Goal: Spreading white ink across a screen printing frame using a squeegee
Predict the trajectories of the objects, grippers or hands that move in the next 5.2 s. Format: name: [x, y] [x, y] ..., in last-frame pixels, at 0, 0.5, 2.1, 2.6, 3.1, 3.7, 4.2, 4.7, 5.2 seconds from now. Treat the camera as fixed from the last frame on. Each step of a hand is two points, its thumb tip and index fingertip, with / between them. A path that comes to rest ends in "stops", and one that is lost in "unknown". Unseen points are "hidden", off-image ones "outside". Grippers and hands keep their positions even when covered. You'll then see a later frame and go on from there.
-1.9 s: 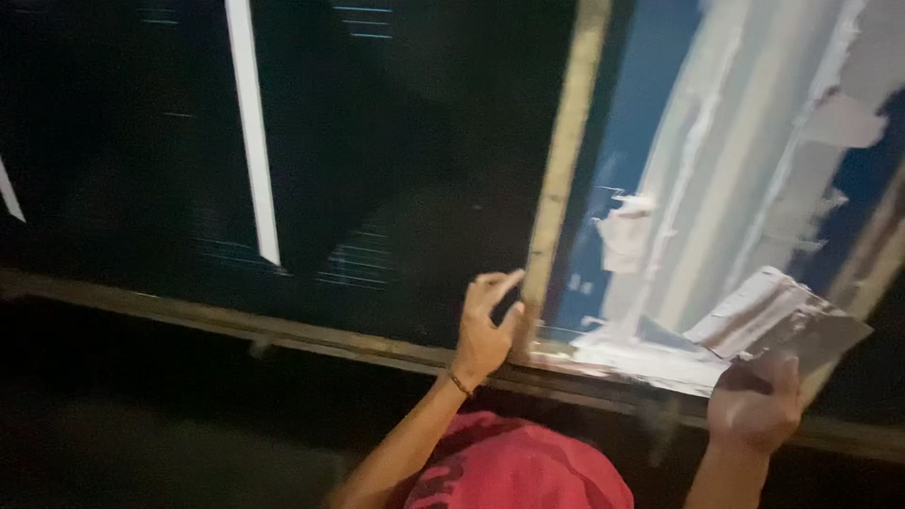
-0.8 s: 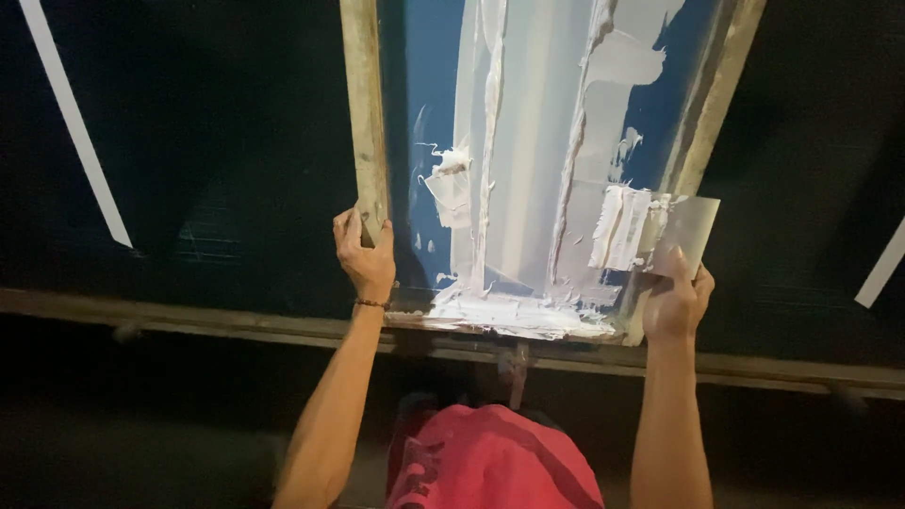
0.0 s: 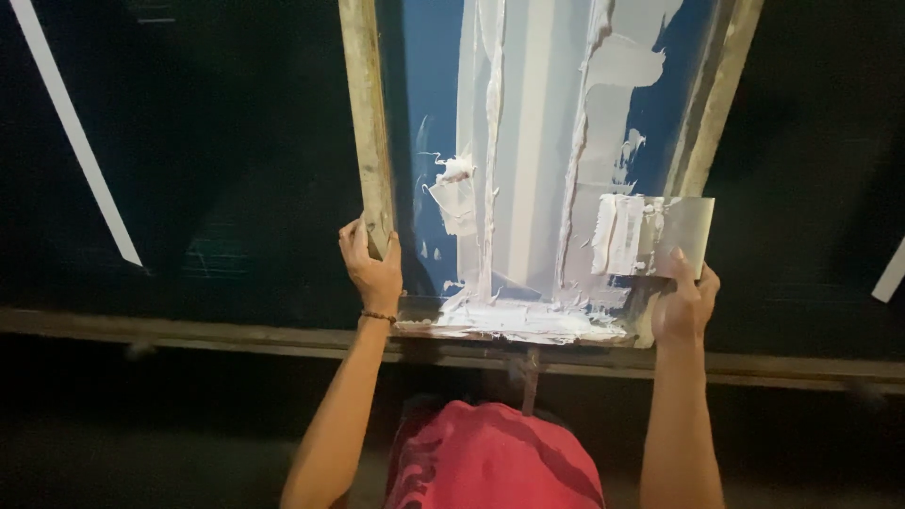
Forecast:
small metal squeegee with red blade: [653, 236] [500, 218] outside outside outside outside outside outside outside
left hand: [392, 232]/[367, 215] [387, 243]/[349, 209] outside outside unknown
right hand: [679, 253]/[672, 262] [508, 230]/[519, 225] outside outside outside outside outside outside outside

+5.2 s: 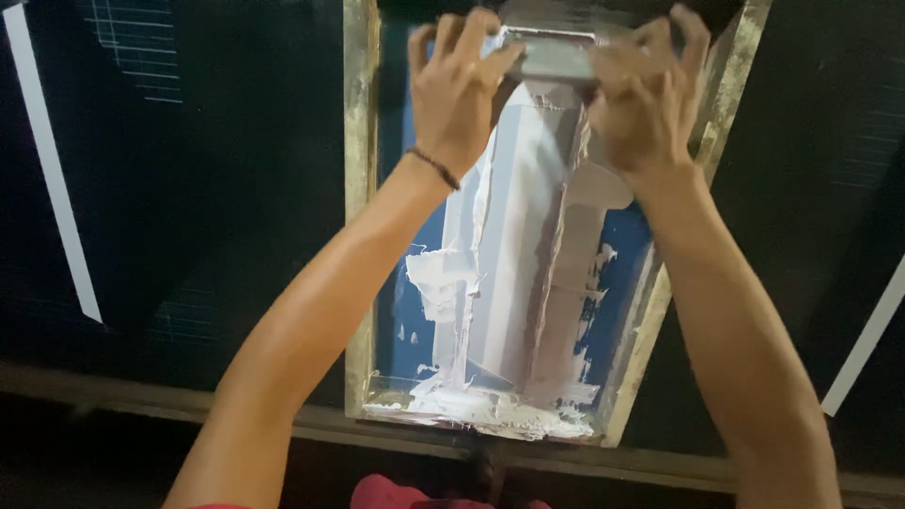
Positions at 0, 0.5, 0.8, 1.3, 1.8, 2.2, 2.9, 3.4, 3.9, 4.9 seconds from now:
small metal squeegee with red blade: [552, 58] [557, 52] [549, 102] [549, 110] [562, 51] [546, 91] [512, 293] [493, 431] [501, 398] [519, 165]
left hand: [509, 56]/[521, 45] [487, 41]/[524, 32] [528, 93]/[514, 86] [511, 107]/[514, 100] [501, 45]/[523, 39] [524, 90]/[508, 86] [491, 308]/[481, 299] [469, 445]/[458, 444] [476, 408]/[469, 392] [459, 162]/[481, 165]
right hand: [583, 70]/[588, 67] [607, 49]/[598, 53] [587, 106]/[590, 99] [585, 118]/[584, 108] [594, 59]/[601, 60] [601, 102]/[594, 97] [548, 307]/[545, 299] [518, 447]/[522, 438] [530, 399]/[544, 404] [571, 164]/[561, 161]

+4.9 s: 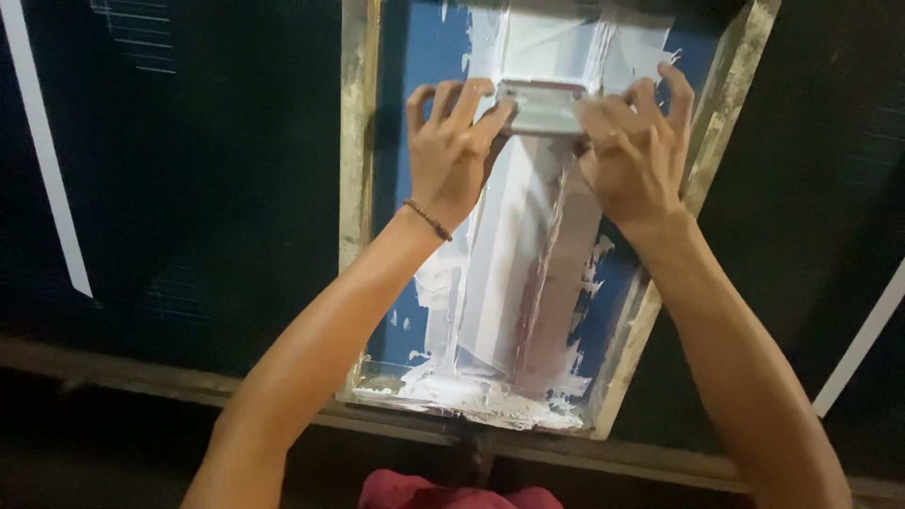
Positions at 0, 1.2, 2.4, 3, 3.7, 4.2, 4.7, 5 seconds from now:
wooden screen printing frame with blue mesh: [520, 191] [520, 191] [520, 191] [520, 191] [514, 191] [516, 198] [516, 200] [545, 197]
small metal squeegee with red blade: [543, 109] [538, 138] [497, 400] [540, 415] [608, 384] [621, 389] [615, 375] [633, 377]
left hand: [488, 101]/[509, 105] [488, 131]/[503, 128] [476, 409]/[467, 406] [446, 417]/[434, 390] [357, 362]/[332, 338] [350, 376]/[327, 346] [341, 368]/[319, 343] [335, 368]/[316, 336]
right hand: [590, 113]/[582, 109] [581, 152]/[575, 142] [529, 414]/[525, 409] [554, 431]/[568, 436] [615, 409]/[610, 401] [641, 416]/[629, 413] [646, 399]/[635, 390] [660, 406]/[665, 409]

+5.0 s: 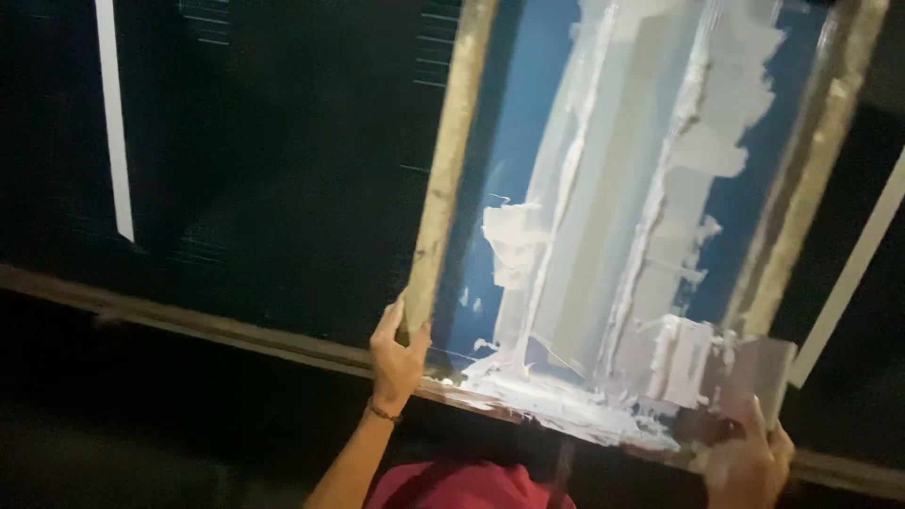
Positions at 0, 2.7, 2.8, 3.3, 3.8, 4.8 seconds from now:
wooden screen printing frame with blue mesh: [622, 191] [584, 200] [584, 200] [584, 203] [583, 215] [608, 232]
small metal squeegee with red blade: [721, 370] hidden hidden hidden hidden [734, 392]
left hand: [424, 320]/[409, 288] [397, 305]/[391, 268] [397, 305]/[391, 267] [400, 307]/[393, 269] [401, 311]/[395, 277] [423, 320]/[406, 294]

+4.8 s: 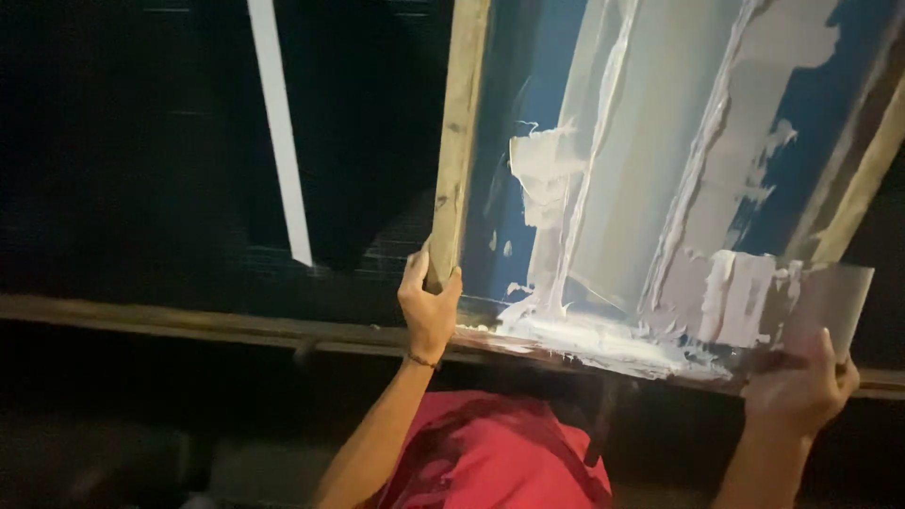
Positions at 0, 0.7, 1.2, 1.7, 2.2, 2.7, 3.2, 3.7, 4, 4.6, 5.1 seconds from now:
wooden screen printing frame with blue mesh: [658, 148] [639, 127] [614, 127] [623, 133] [617, 120] [618, 117] [620, 118] [614, 105] stops
small metal squeegee with red blade: [785, 307] [786, 305] [771, 304] [766, 314] [790, 254] [793, 236] [791, 233] [772, 140] [744, 109] outside [756, 4]
left hand: [454, 271]/[433, 245] [465, 272]/[443, 250] [462, 272]/[441, 253] [466, 272]/[441, 253] [472, 206]/[443, 185] [476, 194]/[453, 173] [479, 196]/[451, 174] [668, 163]/[658, 105] [689, 139]/[709, 106] outside [705, 16]/outside
right hand: [823, 338]/[833, 350] [825, 324]/[814, 332] [819, 326]/[814, 334] [813, 342]/[790, 346] [846, 274]/[829, 276] [846, 259]/[824, 272] [843, 252]/[825, 272] [787, 161]/[816, 137] [785, 131]/[790, 143] outside [800, 10]/outside

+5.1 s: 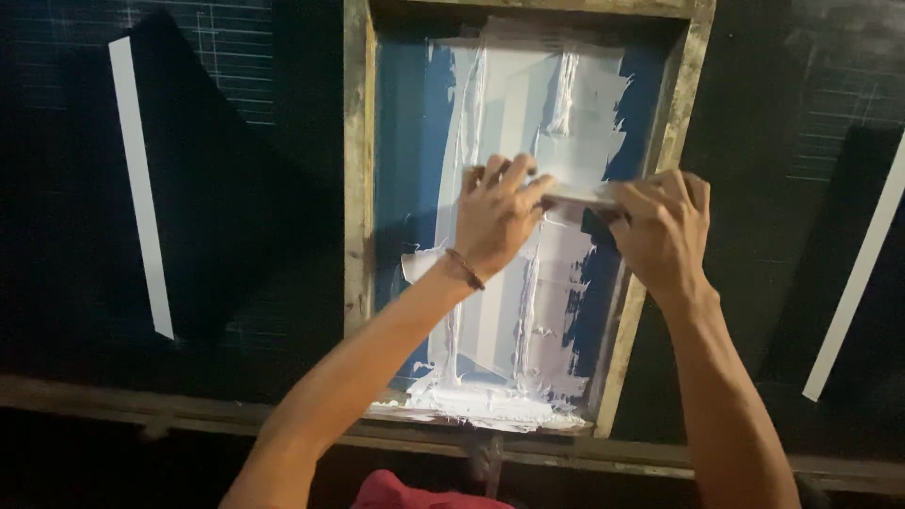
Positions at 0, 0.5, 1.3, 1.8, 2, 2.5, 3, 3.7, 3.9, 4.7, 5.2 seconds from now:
small metal squeegee with red blade: [580, 198] [551, 78] [534, 61] [516, 156] [520, 207] [532, 321] [516, 420] [550, 176] [541, 104] [539, 180] [540, 283]
left hand: [544, 201]/[548, 183] [510, 98]/[522, 66] [466, 63]/[495, 59] [452, 157]/[474, 167] [467, 206]/[483, 212] [497, 333]/[505, 318] [489, 429]/[491, 427] [503, 182]/[514, 172] [492, 111]/[506, 96] [490, 185]/[505, 175] [493, 282]/[510, 279]
right hand: [613, 204]/[616, 198] [585, 85]/[578, 67] [581, 76]/[575, 59] [562, 165]/[552, 155] [556, 210]/[554, 203] [563, 336]/[567, 336] [545, 439]/[546, 431] [575, 178]/[583, 169] [568, 108]/[575, 101] [581, 191]/[563, 172] [575, 297]/[564, 278]

